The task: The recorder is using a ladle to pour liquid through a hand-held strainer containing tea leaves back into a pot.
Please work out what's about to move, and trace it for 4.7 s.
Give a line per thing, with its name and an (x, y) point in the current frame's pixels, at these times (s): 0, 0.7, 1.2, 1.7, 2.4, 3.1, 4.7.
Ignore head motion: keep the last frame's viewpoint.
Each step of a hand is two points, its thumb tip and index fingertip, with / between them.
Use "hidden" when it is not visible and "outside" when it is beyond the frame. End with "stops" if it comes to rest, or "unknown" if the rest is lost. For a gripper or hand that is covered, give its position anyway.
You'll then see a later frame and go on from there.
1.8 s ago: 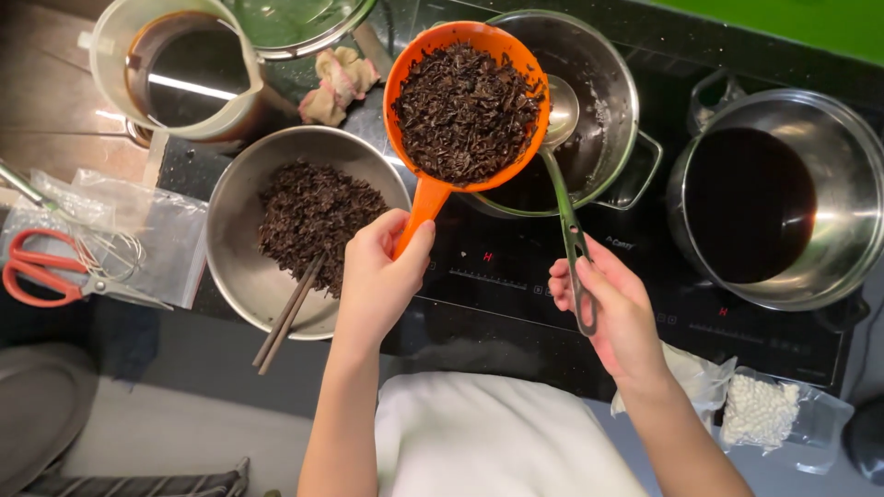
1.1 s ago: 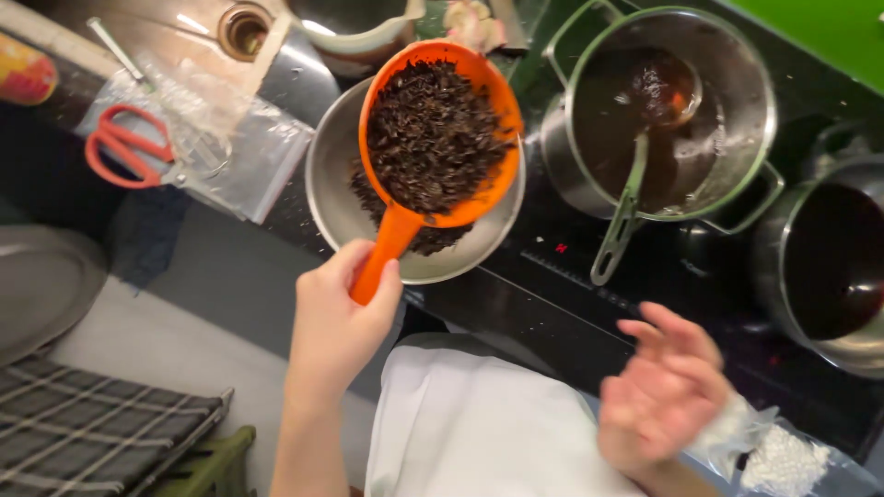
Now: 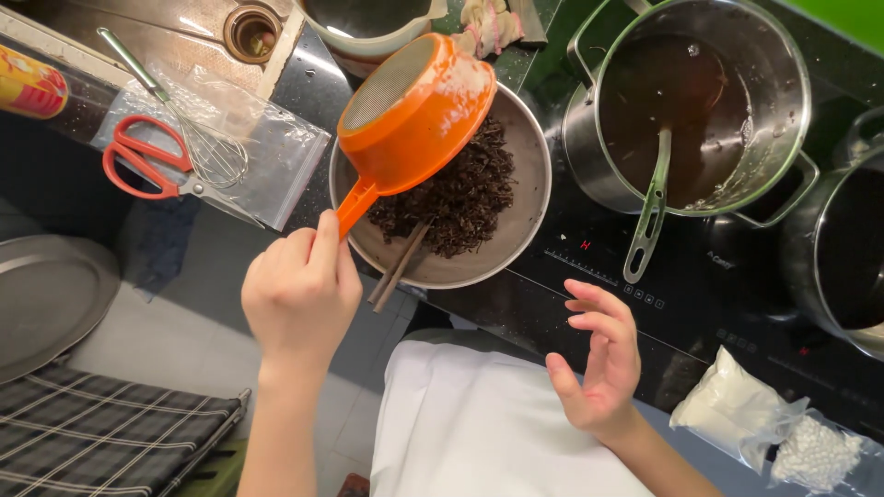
orange plastic strainer: (413, 120) (427, 147) (387, 131) (491, 106) (641, 102) (634, 92) (625, 80)
steel ladle with black handle: (662, 166) (662, 166) (662, 166) (684, 183) (766, 182) (755, 195) (725, 235)
left hand: (335, 238)/(331, 215) (340, 247)/(336, 226) (356, 256)/(358, 252) (433, 254)/(437, 247) (578, 198)/(565, 194) (575, 188)/(561, 183) (569, 177)/(555, 172)
right hand: (551, 355)/(576, 320) (611, 338)/(633, 317) (649, 279)/(612, 267) (671, 242)/(645, 228) (728, 249)/(730, 264) (737, 263)/(722, 258) (750, 300)/(723, 296)

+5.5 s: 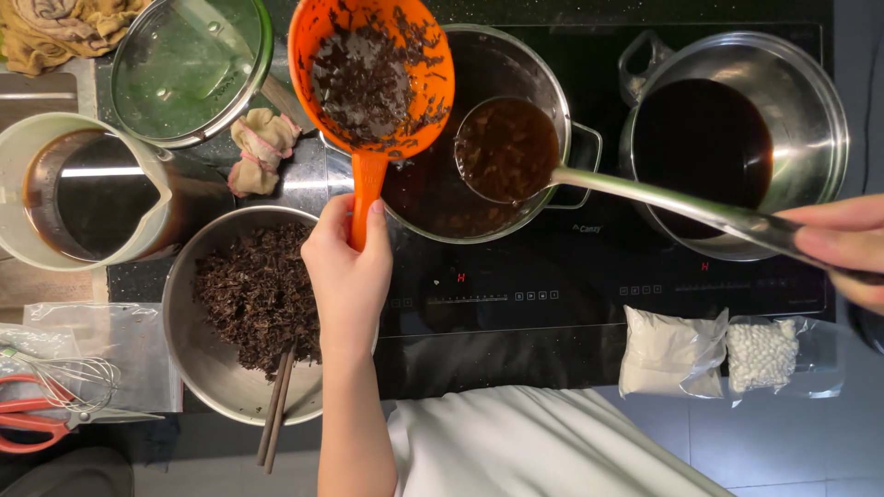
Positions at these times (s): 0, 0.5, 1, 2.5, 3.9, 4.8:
orange plastic strainer: (370, 83) (456, 146) (462, 152) (441, 120) (402, 111) (393, 101)
steel ladle with black handle: (590, 186) (615, 171) (594, 160) (541, 165) (555, 204) hidden
left hand: (378, 202)/(371, 199) (437, 240)/(432, 239) (437, 243)/(434, 245) (404, 250)/(403, 255) (387, 229)/(391, 233) (380, 216)/(387, 222)

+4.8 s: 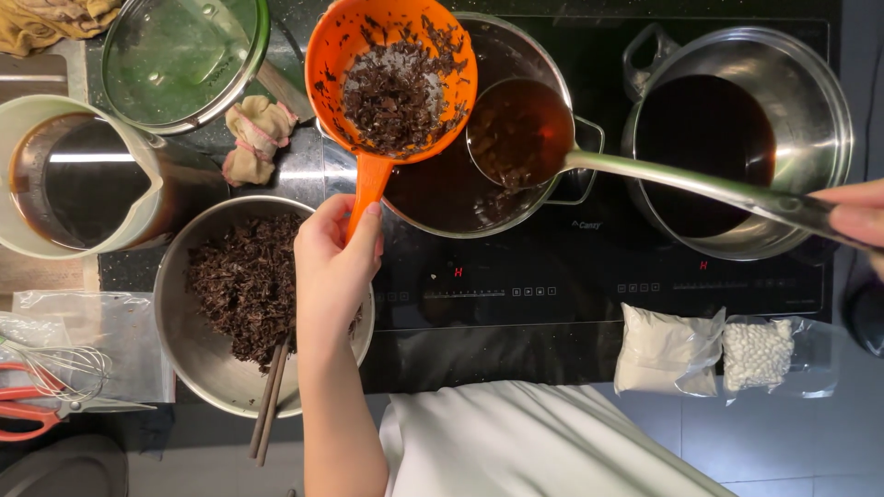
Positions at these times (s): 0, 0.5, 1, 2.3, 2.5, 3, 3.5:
orange plastic strainer: (391, 86) (390, 92) (458, 121) (438, 103) (434, 96) (432, 101) (434, 104)
steel ladle with black handle: hidden hidden hidden (616, 155) (581, 136) (529, 154) (518, 202)
left hand: (376, 205)/(383, 211) (377, 206)/(382, 212) (429, 219)/(425, 223) (394, 238)/(400, 236) stops

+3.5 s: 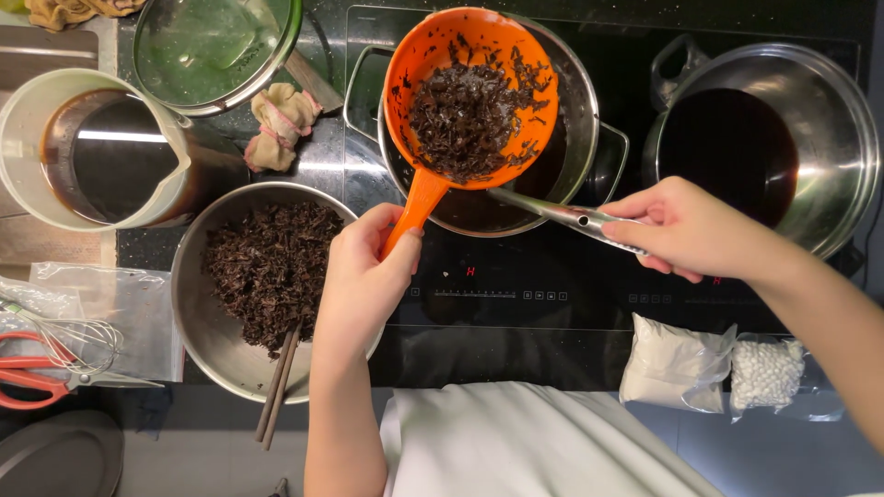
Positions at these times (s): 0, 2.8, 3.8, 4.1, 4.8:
orange plastic strainer: (468, 106) (494, 130) (482, 135) (485, 129) (475, 129)
steel ladle with black handle: (541, 208) (655, 173) (652, 150) (612, 175) (596, 186)
left hand: (418, 230)/(423, 229) (447, 228)/(449, 229) (439, 235)/(441, 232) (438, 234)/(441, 234) (431, 233)/(438, 233)
right hand: (603, 228)/(584, 217) (777, 253)/(755, 224) (800, 241)/(768, 226) (753, 273)/(738, 244) (734, 287)/(714, 259)

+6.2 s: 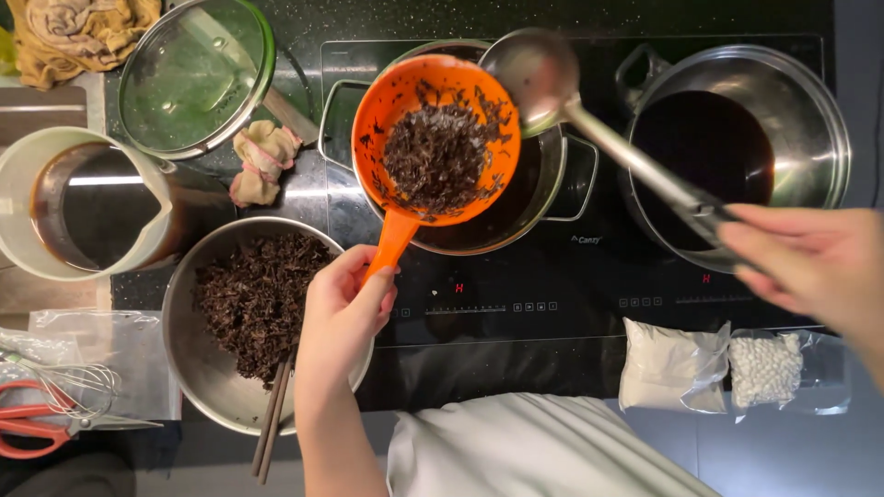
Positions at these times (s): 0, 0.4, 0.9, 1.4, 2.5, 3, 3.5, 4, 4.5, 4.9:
orange plastic strainer: (434, 146) (441, 129) (435, 133) (428, 132) (404, 105) (406, 105) (439, 146) (441, 158) (435, 144) (431, 137)
steel ladle with black handle: (624, 153) (560, 167) (537, 213) (527, 221) (616, 210) (618, 206) (621, 201) (562, 207) (607, 150) (639, 161)
left hand: (391, 267)/(400, 267) (395, 263)/(403, 260) (394, 258)/(403, 257) (392, 253)/(400, 254) (379, 224)/(390, 224) (381, 215)/(392, 218) (414, 247)/(422, 250) (417, 253)/(424, 254) (412, 246)/(420, 246) (405, 251)/(413, 254)
right hand: (733, 231)/(722, 208) (610, 213)/(606, 195) (595, 234)/(582, 223) (609, 239)/(591, 236) (763, 255)/(730, 247) unknown

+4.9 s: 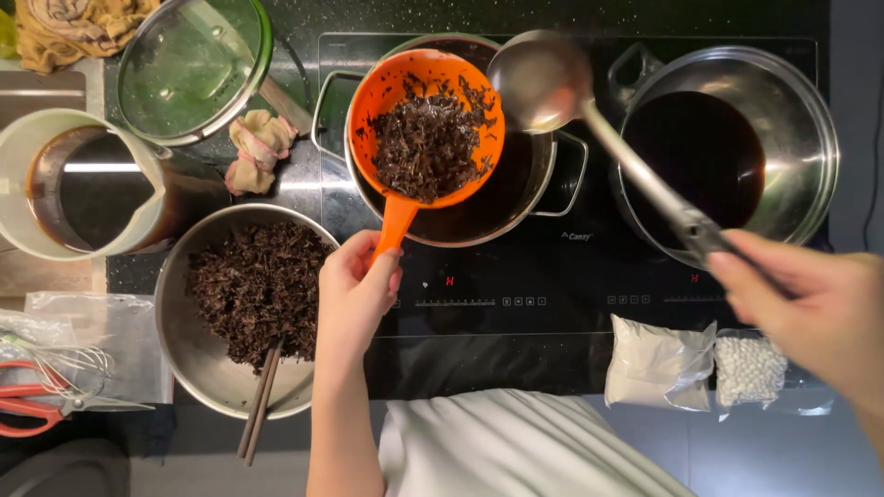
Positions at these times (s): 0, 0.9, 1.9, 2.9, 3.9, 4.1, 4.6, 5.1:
orange plastic strainer: (423, 135) (424, 136) (397, 116) (390, 116) (442, 158) (441, 158) (432, 137) (428, 126)
steel ladle with black handle: (630, 163) (566, 160) (536, 215) (632, 197) (577, 188) (572, 193) (670, 108) (562, 168)
left hand: (395, 248)/(403, 251) (392, 249)/(401, 251) (373, 236)/(382, 238) (369, 227)/(380, 231) (415, 252)/(423, 251) (413, 252)/(422, 252) (396, 252)/(404, 253) (383, 254)/(392, 255)
right hand: (728, 260)/(729, 225) (644, 164)/(638, 162) (622, 239)/(594, 235) (791, 244)/(749, 241) (687, 288)/(692, 252) (707, 295)/(686, 249) (783, 219)/(755, 200) (604, 225)/(600, 199)

